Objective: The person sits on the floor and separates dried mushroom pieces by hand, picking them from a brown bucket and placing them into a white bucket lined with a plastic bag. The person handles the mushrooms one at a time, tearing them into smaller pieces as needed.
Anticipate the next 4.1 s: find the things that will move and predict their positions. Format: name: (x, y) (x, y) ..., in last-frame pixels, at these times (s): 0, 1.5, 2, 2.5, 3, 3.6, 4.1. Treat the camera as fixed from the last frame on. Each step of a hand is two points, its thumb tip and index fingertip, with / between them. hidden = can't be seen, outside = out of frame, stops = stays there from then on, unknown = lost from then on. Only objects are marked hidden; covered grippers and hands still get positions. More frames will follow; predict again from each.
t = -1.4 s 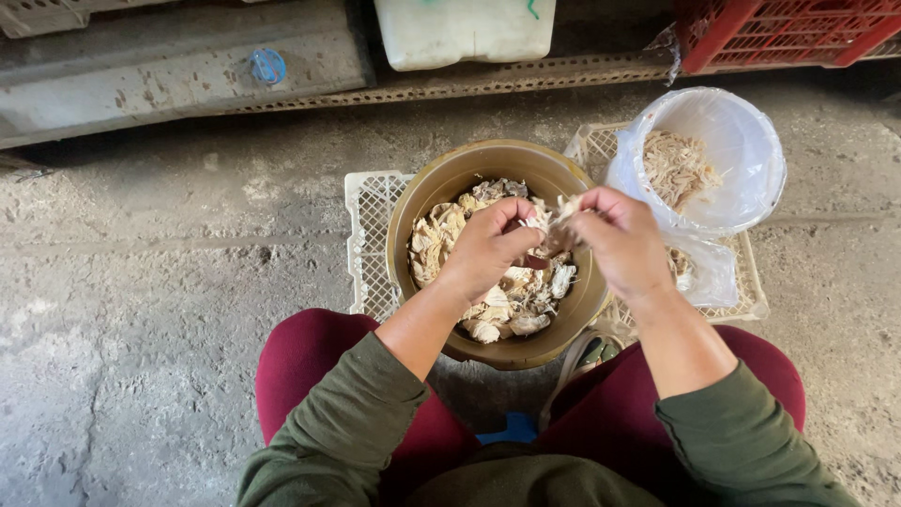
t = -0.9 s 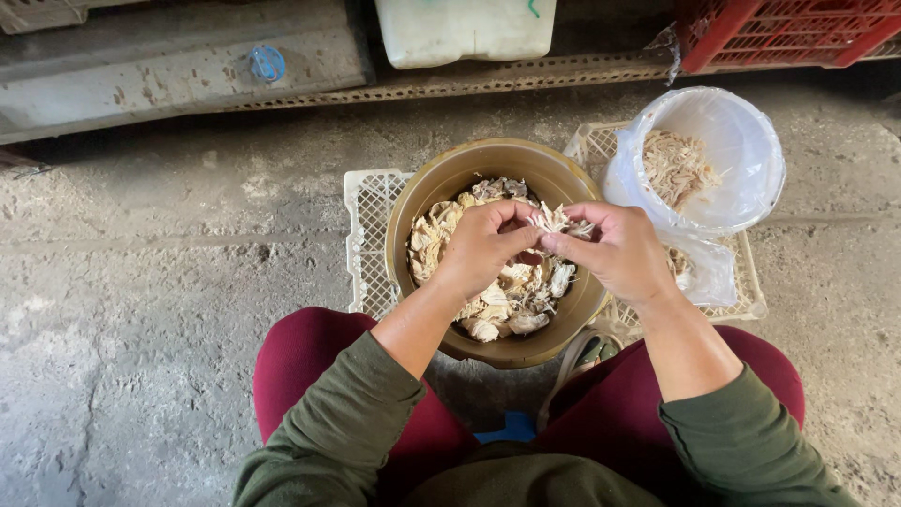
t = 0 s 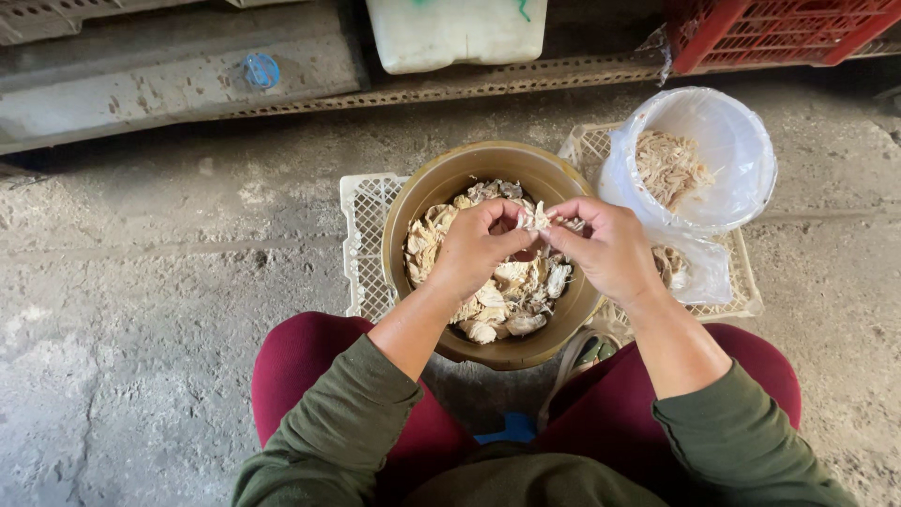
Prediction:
pale dried mushroom piece: (535, 218) (552, 229) (556, 237) (510, 248) (501, 242) (517, 223) (531, 227)
left hand: (530, 233)/(530, 223) (538, 243)/(549, 230) (543, 252)/(552, 242) (515, 243)/(522, 227) (508, 252)/(514, 219) (518, 241)/(524, 205) (521, 238)/(525, 219)
right hand: (547, 231)/(547, 221) (559, 237)/(555, 220) (552, 244)/(550, 233) (800, 166)/(817, 157) (738, 153)/(735, 136) (534, 239)/(538, 229) (540, 230)/(539, 222)

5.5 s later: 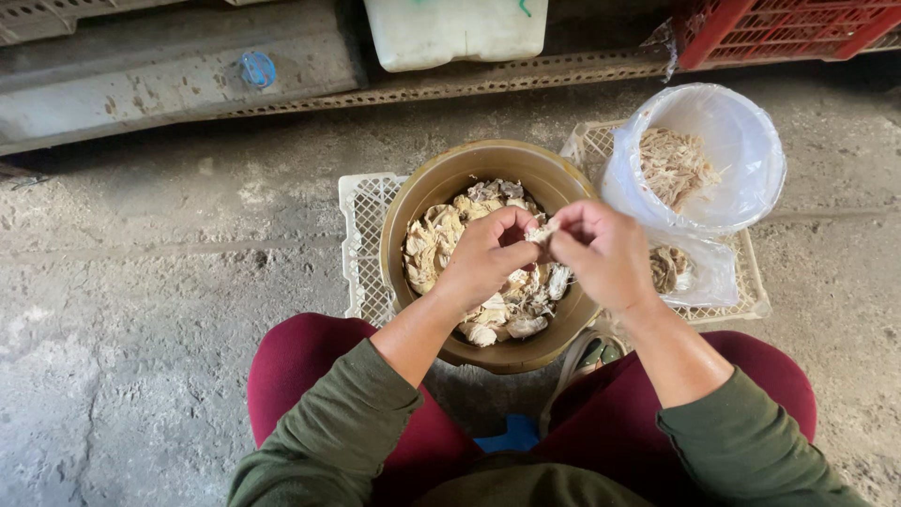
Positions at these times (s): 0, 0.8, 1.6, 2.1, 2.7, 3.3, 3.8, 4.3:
right hand: (557, 236)/(555, 229) (560, 233)/(558, 221) (547, 251)/(546, 226) (575, 222)/(569, 206) (566, 252)/(559, 246) (561, 247)/(558, 241) (550, 261)/(552, 247) (559, 252)/(551, 236)

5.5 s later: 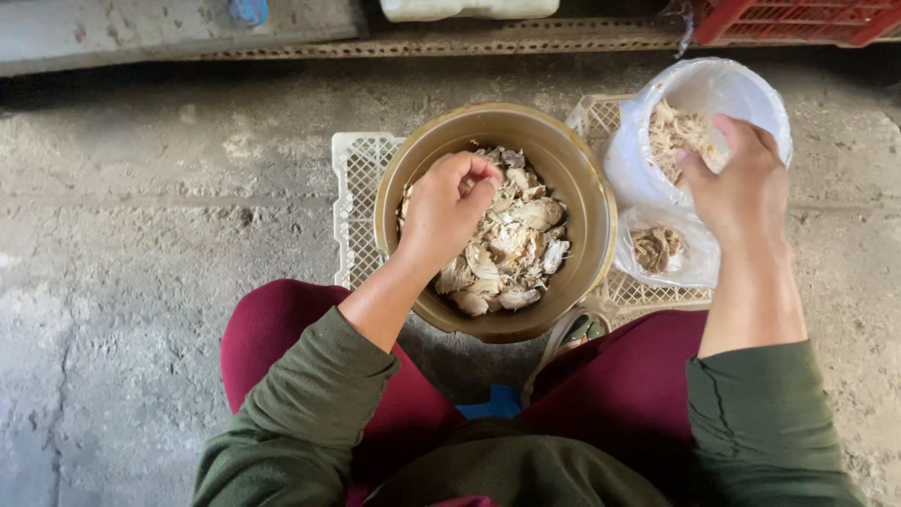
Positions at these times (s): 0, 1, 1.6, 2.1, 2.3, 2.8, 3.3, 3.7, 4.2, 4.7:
large pale dried mushroom chunk: (536, 214) (467, 192) (540, 200) (538, 197) (535, 191) (534, 194) (544, 196) (520, 193) (536, 198) (526, 201)
left hand: (492, 183)/(495, 177) (476, 217)/(458, 179) (532, 223)/(536, 200) (529, 219)/(533, 199) (523, 210)/(526, 188) (534, 214)/(529, 200) (539, 214)/(539, 206) (530, 209)/(526, 198) (528, 211)/(528, 202) (537, 212)/(537, 196)
right hand: (683, 154)/(717, 123) (487, 197)/(485, 182) (552, 234)/(554, 207) (546, 225)/(554, 206) (563, 200)/(563, 182) (556, 219)/(547, 200) (562, 207)/(562, 196) (552, 219)/(543, 207) (563, 205)/(563, 198) (546, 232)/(554, 236)

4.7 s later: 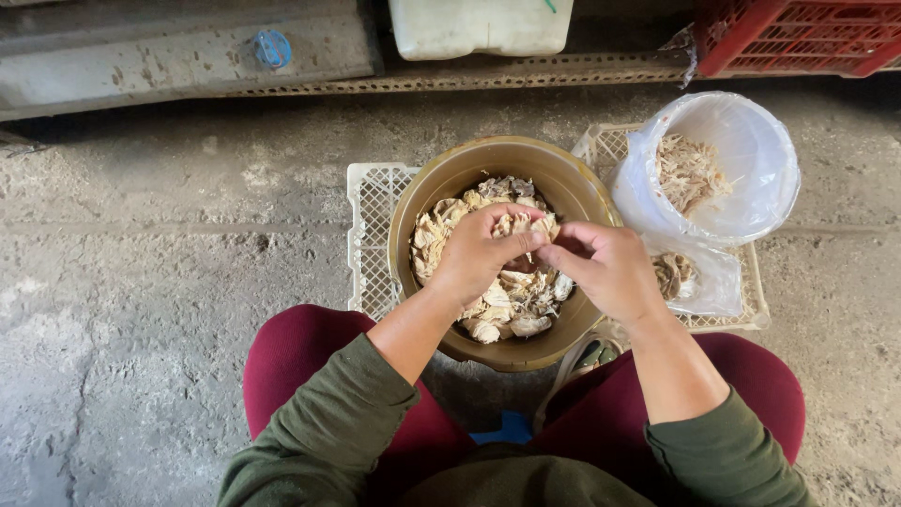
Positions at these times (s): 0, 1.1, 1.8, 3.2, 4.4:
right hand: (550, 254)/(558, 257) (579, 227)/(573, 222) (559, 239)/(552, 232) (549, 246)/(549, 225) (554, 240)/(546, 221)

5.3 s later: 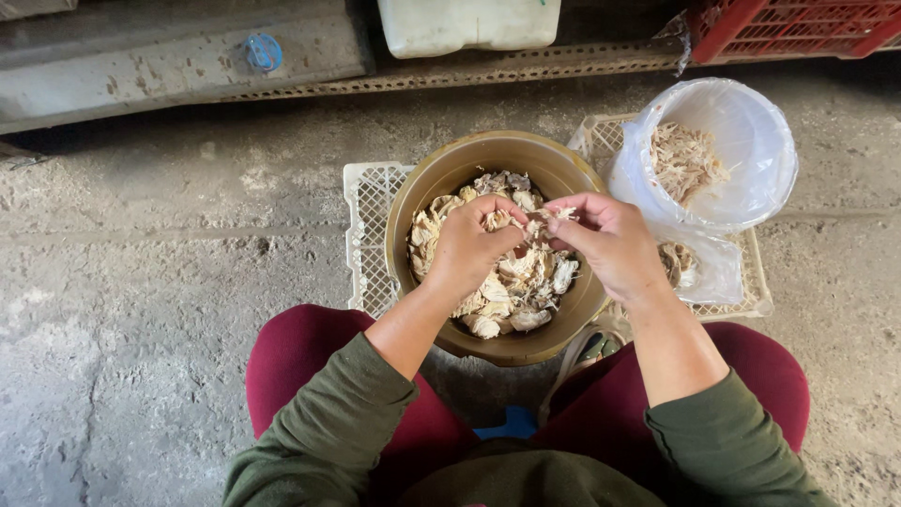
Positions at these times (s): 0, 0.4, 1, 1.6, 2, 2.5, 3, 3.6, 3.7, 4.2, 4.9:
right hand: (553, 221)/(546, 205) (543, 250)/(534, 223) (557, 229)/(549, 217) (541, 244)/(543, 231) (554, 230)/(553, 224) (553, 235)/(547, 222) (547, 249)/(551, 241) (555, 238)/(548, 224) (542, 246)/(544, 224) (557, 220)/(554, 207) (548, 245)/(547, 226)

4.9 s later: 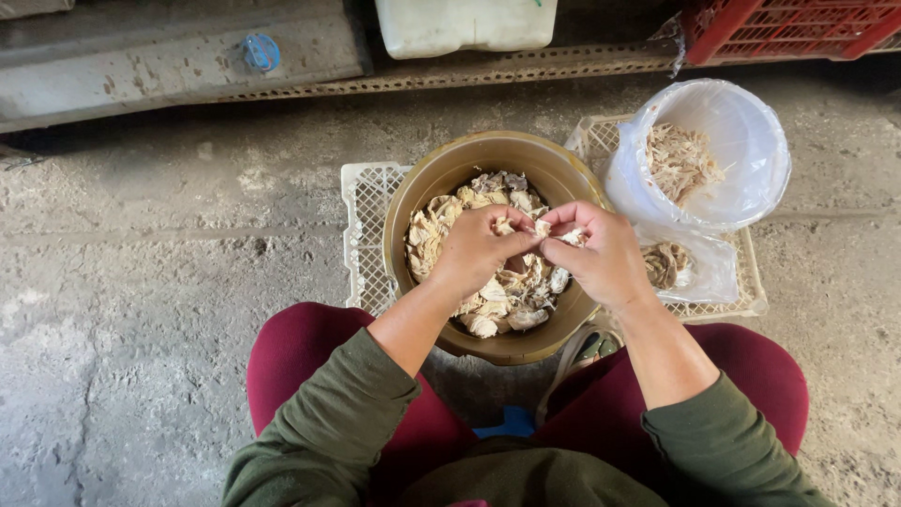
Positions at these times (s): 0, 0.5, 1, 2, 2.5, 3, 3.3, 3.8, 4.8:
left hand: (533, 237)/(532, 231) (530, 243)/(529, 242) (531, 237)/(533, 235) (519, 255)/(532, 209) (538, 243)/(532, 227) (534, 234)/(527, 225) (525, 233)/(524, 227) (523, 231)/(525, 221) (526, 240)/(524, 218)
right hand: (547, 244)/(546, 226) (571, 220)/(567, 207) (546, 245)/(544, 226) (532, 247)/(531, 232) (552, 218)/(552, 212) (545, 228)/(539, 225) (543, 233)/(540, 230) (542, 244)/(537, 227) (548, 240)/(545, 222)

